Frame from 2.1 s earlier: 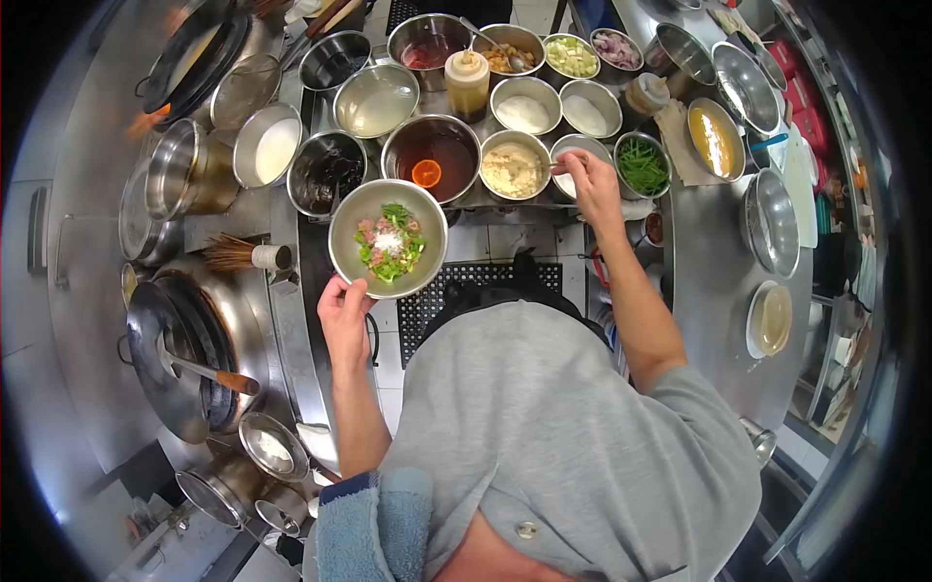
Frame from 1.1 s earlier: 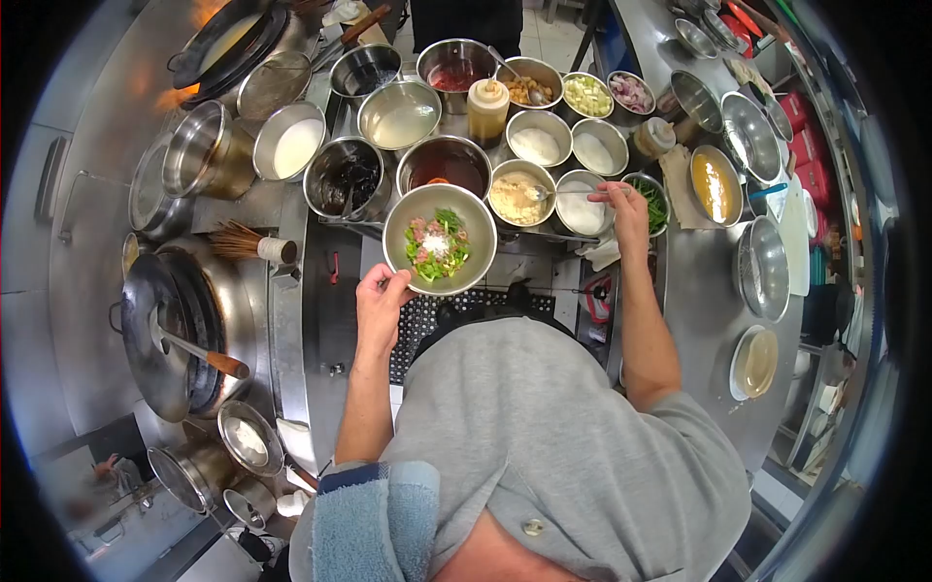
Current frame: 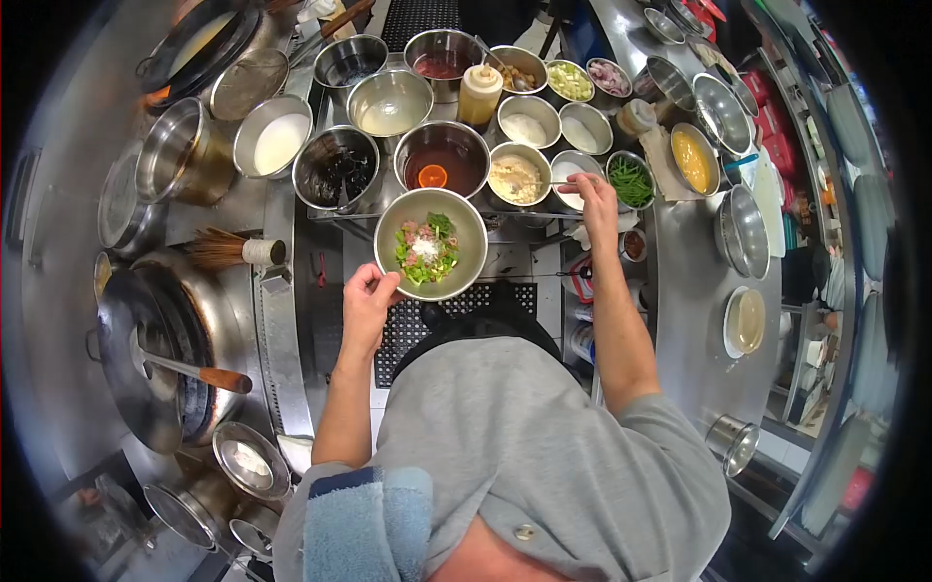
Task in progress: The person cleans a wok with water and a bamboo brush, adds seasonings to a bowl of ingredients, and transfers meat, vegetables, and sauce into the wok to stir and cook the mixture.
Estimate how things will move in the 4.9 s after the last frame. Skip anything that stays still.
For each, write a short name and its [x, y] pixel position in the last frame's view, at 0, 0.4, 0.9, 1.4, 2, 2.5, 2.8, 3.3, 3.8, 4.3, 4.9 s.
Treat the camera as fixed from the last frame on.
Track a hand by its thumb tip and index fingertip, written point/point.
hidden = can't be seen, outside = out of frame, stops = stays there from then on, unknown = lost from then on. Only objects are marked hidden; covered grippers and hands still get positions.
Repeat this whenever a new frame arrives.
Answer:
small steel mixing bowl: [430, 243] [444, 248] [462, 257] [459, 255] [458, 251] [477, 238] [484, 230] [452, 253] [470, 242] [527, 193] [527, 191]
long metal seasoning spoon: [546, 183] [545, 180] [553, 174] [556, 178] [556, 176] [559, 180] [577, 173] [545, 180] [565, 178] [592, 200] [583, 208]
left hand: [396, 274]/[390, 285] [414, 282]/[411, 295] [434, 295]/[432, 309] [429, 292]/[428, 304] [430, 288]/[426, 300] [447, 269]/[444, 279] [452, 262]/[451, 272] [425, 291]/[421, 300] [440, 277]/[437, 286] [496, 220]/[490, 228] [505, 218]/[504, 209]
right hand: [580, 174]/[569, 178] [587, 169]/[574, 175] [593, 163]/[580, 167] [602, 168]/[588, 171] [601, 169]/[588, 171] [633, 173]/[611, 171] [640, 190]/[621, 184] [574, 171]/[562, 174] [620, 175]/[605, 176] [643, 232]/[628, 222] [620, 255]/[613, 243]

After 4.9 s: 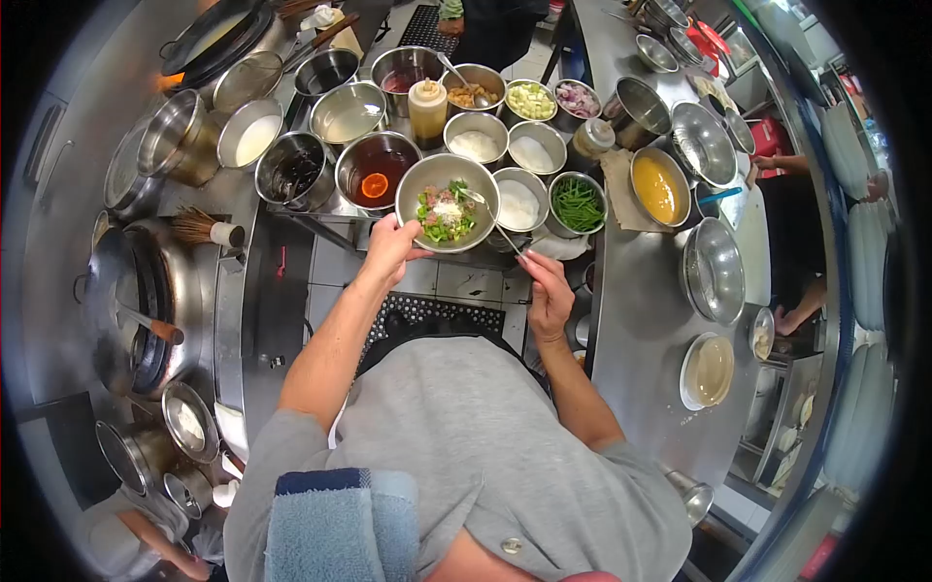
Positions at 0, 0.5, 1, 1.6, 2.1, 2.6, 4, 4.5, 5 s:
small steel mixing bowl: [447, 202] [450, 202] [407, 235] [400, 252] [370, 262] [504, 285] hidden hidden hidden
long metal seasoning spoon: [494, 221] [486, 222] [532, 179] [538, 223] [533, 204] [533, 204] hidden hidden hidden
steel ladle with wooden handle: [143, 320] [143, 320] [143, 320] [143, 320] [143, 320] [143, 320] [143, 320] [136, 327] [130, 296]
left hand: [419, 226]/[424, 219] [424, 225]/[429, 218] [377, 263]/[384, 249] [367, 278]/[373, 269] [337, 286]/[344, 275] [466, 287]/[469, 285] [342, 373]/[352, 382] [337, 401]/[343, 405] [234, 499]/[239, 497]
right hand: [530, 273]/[523, 259] [535, 264]/[525, 251] [589, 221]/[574, 209] [551, 226]/[549, 229] [478, 196]/[481, 191] [524, 415]/[527, 419] [468, 276]/[466, 273] [155, 329]/[154, 306] [164, 307]/[162, 299]

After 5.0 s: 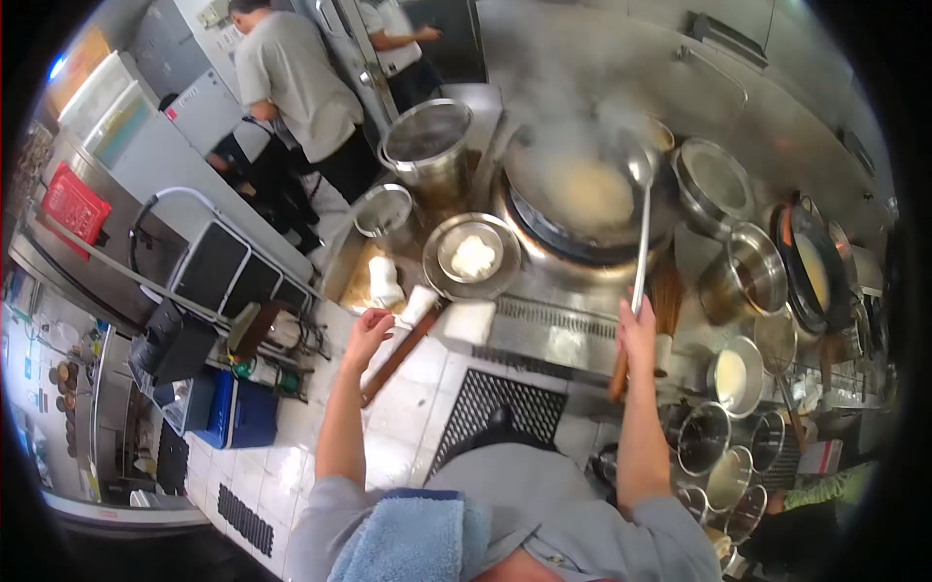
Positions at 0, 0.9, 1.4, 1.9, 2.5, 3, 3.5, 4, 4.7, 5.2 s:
steel ladle with wooden handle: [642, 262] [643, 306] [663, 287] [687, 277] [655, 283] [594, 294] [571, 290] [566, 287] [545, 261] [549, 229]
rolled white cloth: [384, 281] [452, 276] [554, 230] [569, 253] [509, 302] [468, 328] [458, 331] [458, 331] [456, 334] [468, 324]
large black wok: [585, 186] [585, 186] [582, 178] [598, 190] [575, 215] [547, 236] [538, 230] [540, 226] [541, 216] [555, 183]
left hand: [390, 319]/[390, 319] [444, 253]/[470, 259] [562, 207]/[568, 222] [573, 235]/[575, 237] [519, 289]/[524, 286] [480, 319]/[487, 314] [469, 320]/[476, 317] [469, 321]/[475, 315] [467, 325]/[476, 315] [478, 316]/[490, 310]
right hand: [621, 303]/[625, 293] [620, 337]/[627, 324] [641, 350]/[646, 332] [676, 339]/[676, 320] [654, 350]/[661, 325] [597, 363]/[613, 336] [575, 363]/[600, 333] [571, 361]/[595, 328] [552, 360]/[581, 329] [549, 361]/[598, 321]

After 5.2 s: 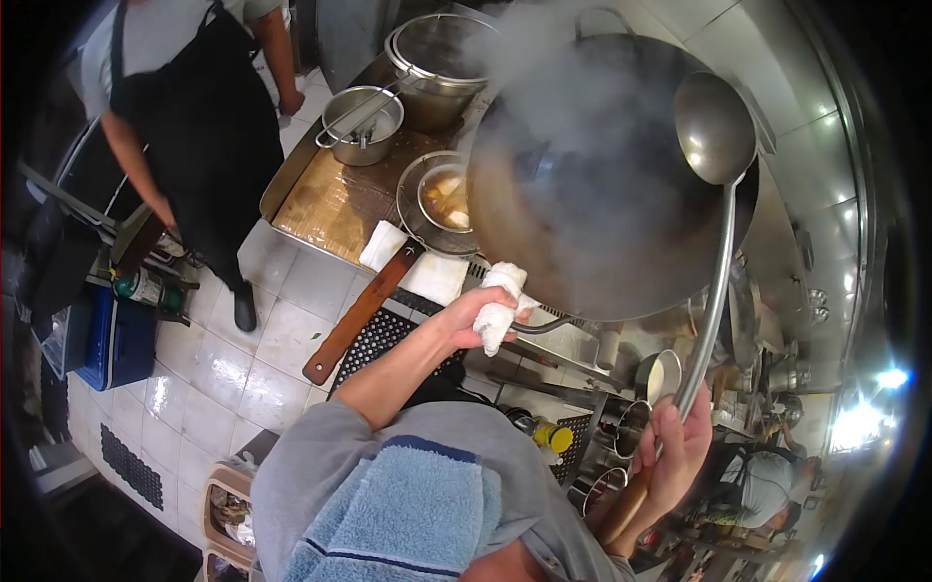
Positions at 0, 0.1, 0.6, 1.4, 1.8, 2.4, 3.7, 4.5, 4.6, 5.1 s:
steel ladle with wooden handle: [717, 291] [722, 295] [663, 311] [662, 339] [684, 372] [667, 312] [661, 341] [555, 203] stops
rolled white cloth: [498, 307] [504, 306] [531, 292] [592, 256] [597, 243] [628, 240] [629, 364] [560, 418] [572, 452] [543, 552]
large black wok: [612, 178] [618, 175] [617, 176] [614, 198] [614, 179] [615, 163] [619, 176] stops
left hand: [514, 301]/[521, 293] [519, 301]/[527, 296] [544, 285]/[544, 277] [602, 237]/[606, 245] [609, 224]/[608, 234] [635, 256]/[626, 223] [629, 381]/[629, 356] [562, 435]/[569, 433] [561, 461]/[566, 455] [532, 559]/[534, 554]
right hand: [673, 404]/[688, 364] [678, 406]/[694, 367] [684, 388]/[686, 358] [722, 354]/[721, 362] [731, 386]/[731, 387] [726, 332]/[715, 311] [721, 375]/[720, 356] [665, 402]/[654, 393] [629, 502]/[625, 489] outside

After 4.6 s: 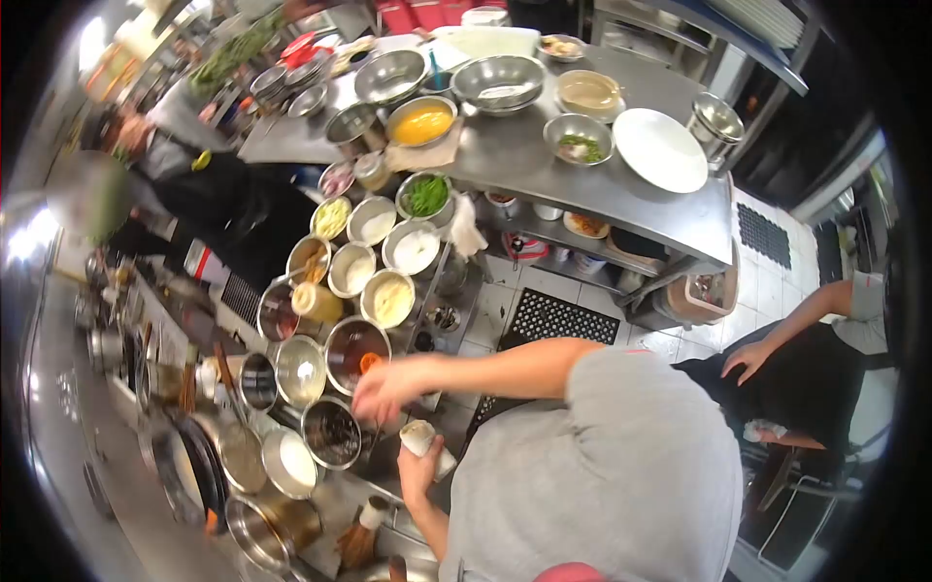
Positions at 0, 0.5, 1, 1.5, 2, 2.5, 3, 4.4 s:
small steel mixing bowl: [578, 140] [578, 140] [417, 287] outside outside outside outside outside
steel ladle with wooden handle: [398, 572] [398, 572] [398, 572] [398, 572] [363, 540] [385, 520] [362, 525] [421, 259]
rolled white cloth: [424, 444] [456, 320] [405, 393] outside outside outside outside outside
left hand: [441, 440]/[426, 433] [473, 315]/[464, 310] [412, 374]/[401, 377] outside outside outside outside outside
right hand: [359, 411]/[358, 414] [601, 149]/[597, 161] [440, 252]/[437, 256] outside outside [372, 556]/[356, 568] [377, 565]/[360, 572] [422, 350]/[398, 338]

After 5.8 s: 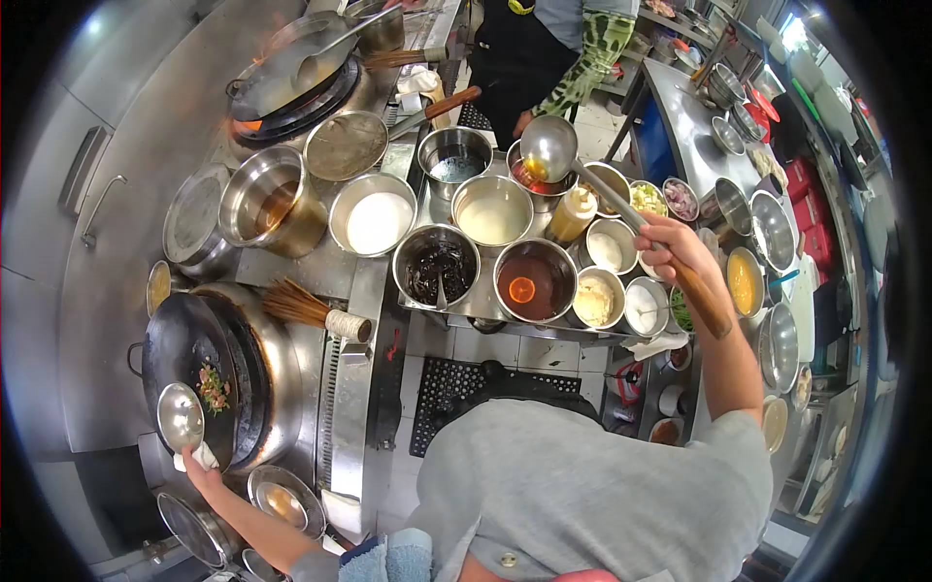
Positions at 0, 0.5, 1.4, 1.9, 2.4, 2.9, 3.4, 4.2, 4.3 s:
small steel mixing bowl: [181, 416] [182, 411] [169, 405] [186, 441] [193, 402] [187, 409] [136, 422] outside outside
steel ladle with wooden handle: [619, 207] [542, 192] [195, 307] [186, 244] [171, 327] [216, 407] [231, 375] [152, 236] [137, 246]
rolled white cloth: [198, 458] [194, 454] [172, 422] [196, 483] [190, 432] [180, 435] [149, 439] outside outside
left hand: [188, 442]/[188, 437] [184, 440]/[186, 437] [180, 431]/[161, 429] [192, 469]/[187, 476] [185, 421]/[188, 440] [179, 428]/[174, 441] [155, 451]/[135, 447] outside outside
right hand: [643, 225]/[640, 225] [638, 227]/[597, 209] [224, 335]/[209, 298] [180, 245]/[186, 241] [172, 303]/[175, 319] [266, 434]/[236, 391] [296, 391]/[247, 365] [173, 237]/[174, 241] [159, 241]/[163, 246]

